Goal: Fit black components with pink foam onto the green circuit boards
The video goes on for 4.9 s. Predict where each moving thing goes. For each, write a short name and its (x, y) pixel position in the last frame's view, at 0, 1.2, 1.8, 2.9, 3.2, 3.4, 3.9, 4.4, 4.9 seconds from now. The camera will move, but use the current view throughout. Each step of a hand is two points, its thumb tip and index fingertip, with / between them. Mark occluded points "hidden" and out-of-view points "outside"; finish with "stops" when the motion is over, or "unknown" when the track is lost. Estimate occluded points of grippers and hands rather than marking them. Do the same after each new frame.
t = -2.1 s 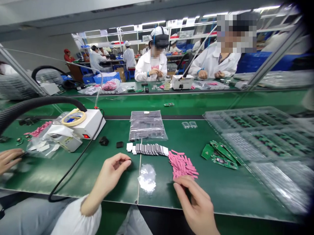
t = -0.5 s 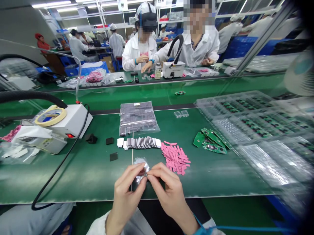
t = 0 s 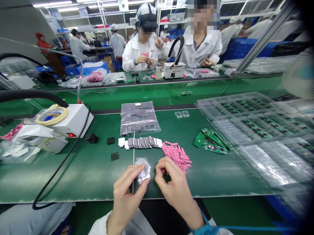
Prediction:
small dark glass display panel: (141, 175) (156, 179) (155, 181) (161, 179) (159, 179) (158, 180) (160, 179) (179, 171) (168, 172)
clear plastic display frame: (179, 115) (179, 115) (179, 115) (179, 115) (179, 115) (180, 115) (172, 126) (165, 165) (165, 171)
left hand: (144, 177)/(146, 168) (150, 175)/(150, 175) (150, 175)/(148, 175) (147, 158)/(146, 157) (178, 123)/(180, 124) (185, 120)/(186, 117) (178, 130)/(179, 126) (167, 162)/(167, 156) (166, 166)/(168, 161)
right hand: (160, 168)/(158, 174) (152, 187)/(151, 171) (151, 190)/(149, 174) (156, 185)/(157, 174) (155, 188)/(156, 175) (152, 190)/(155, 176) (154, 188)/(158, 174) (176, 178)/(174, 162) (167, 176)/(166, 165)

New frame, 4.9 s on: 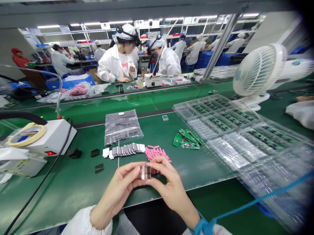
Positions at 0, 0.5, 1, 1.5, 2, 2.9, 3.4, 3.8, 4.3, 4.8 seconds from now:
small dark glass display panel: (146, 172) (145, 173) (149, 179) (150, 179) (151, 179) (137, 171) (136, 170) (131, 171) (113, 176) (113, 172)
clear plastic display frame: (145, 172) (145, 173) (148, 179) (150, 179) (151, 179) (137, 171) (136, 170) (132, 171) (114, 176) (115, 172)
pink foam strip: hidden hidden hidden (164, 159) (151, 171) hidden hidden hidden hidden hidden
pink foam strip: hidden hidden hidden hidden hidden hidden hidden hidden (139, 152) (112, 166)
white backlight plate with black edges: (142, 148) (142, 148) (142, 148) (142, 148) (142, 148) (145, 148) (143, 163) (137, 163) (123, 169) (125, 164)
left hand: (143, 167)/(146, 163) (144, 171)/(145, 164) (148, 176)/(149, 169) (149, 176)/(150, 170) (150, 177)/(150, 170) (134, 169)/(138, 165) (134, 168)/(137, 165) (130, 169)/(132, 164) (112, 174)/(115, 171) (110, 170)/(118, 165)
right hand: (146, 177)/(144, 167) (152, 174)/(150, 160) (168, 157)/(166, 161) (167, 159)/(167, 165) (155, 170)/(156, 178) (144, 151)/(143, 149) (144, 169)/(145, 176) (140, 167)/(138, 175) (138, 153)/(136, 160) (128, 173)/(130, 155)

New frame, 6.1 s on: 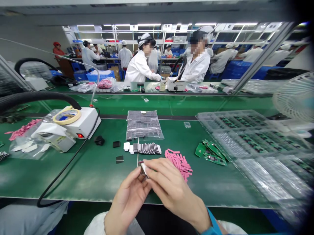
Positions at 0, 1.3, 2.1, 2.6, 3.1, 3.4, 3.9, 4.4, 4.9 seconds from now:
clear plastic display frame: (143, 171) (148, 164) (155, 162) hidden hidden hidden hidden hidden hidden
white backlight plate with black edges: (145, 170) (149, 163) (156, 161) (159, 165) (162, 170) (165, 174) hidden hidden hidden
green circuit board: hidden hidden hidden (163, 166) (163, 169) (165, 167) (165, 169) (162, 162) (160, 155)
left hand: (141, 169)/(142, 166) (152, 163)/(150, 155) (156, 160)/(155, 150) (161, 167)/(156, 154) (160, 169)/(156, 155) (166, 173)/(159, 160) (163, 168)/(159, 155) (161, 162)/(157, 150) (159, 156)/(154, 146)
right hand: (151, 178)/(144, 171) (157, 171)/(145, 168) (209, 150)/(202, 145) (177, 168)/(176, 172) (175, 173)/(175, 178) (176, 170)/(175, 176) (177, 172)/(176, 177) (172, 165)/(172, 171) (162, 162)/(162, 156)

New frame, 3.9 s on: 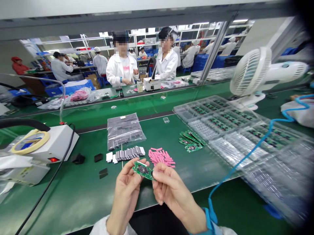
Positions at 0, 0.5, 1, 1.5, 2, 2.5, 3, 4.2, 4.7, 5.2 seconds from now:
green circuit board: (143, 170) (139, 164) (136, 158) (136, 162) (135, 165) (141, 167) (143, 172) (144, 171) (144, 167) (138, 136)
left hand: (141, 171)/(137, 158) (138, 165)/(135, 153) (137, 160)/(133, 150) (138, 165)/(132, 155) (136, 166)/(132, 157) (144, 169)/(138, 161) (145, 173)/(142, 173) (147, 173)/(146, 170) (150, 170)/(146, 162) (145, 142)/(145, 140)
right hand: (153, 171)/(156, 175) (148, 165)/(152, 170) (142, 164)/(140, 158) (143, 168)/(141, 167) (141, 173)/(140, 174) (146, 169)/(143, 171) (148, 172)/(144, 177) (150, 172)/(146, 177) (149, 168)/(149, 169) (148, 144)/(147, 141)

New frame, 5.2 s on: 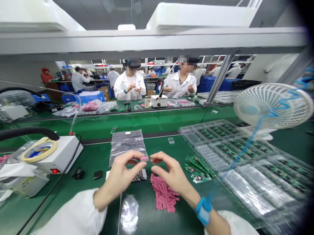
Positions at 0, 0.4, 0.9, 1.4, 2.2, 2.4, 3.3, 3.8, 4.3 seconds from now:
green circuit board: (142, 159) (118, 120) hidden hidden (142, 119) stops
green circuit board: (113, 130) (113, 130) (113, 130) (146, 118) (179, 135) (171, 142) (161, 143) (159, 145) (157, 141)
left hand: (147, 165)/(148, 163) (122, 121)/(120, 120) (123, 123)/(121, 120) (134, 126)/(133, 124) (153, 149)/(153, 147) (150, 156)/(151, 153) (146, 158)/(150, 154) (147, 158)/(148, 159) (147, 158)/(149, 154)
right hand: (151, 167)/(150, 164) (156, 147)/(153, 149) (155, 149)/(153, 152) (155, 150)/(153, 153) (154, 148)/(154, 146) (153, 152)/(153, 152) (152, 156)/(152, 158) (152, 158)/(151, 162) (152, 156)/(151, 156)

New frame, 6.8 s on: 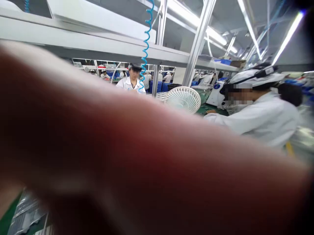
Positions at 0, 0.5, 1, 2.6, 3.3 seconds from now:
small dark glass display panel: hidden hidden outside (69, 204) (68, 205)
right hand: (93, 181)/(94, 185) (94, 182)/(95, 177) (101, 176)/(98, 181) (77, 200)/(75, 209) (75, 203)/(75, 208)

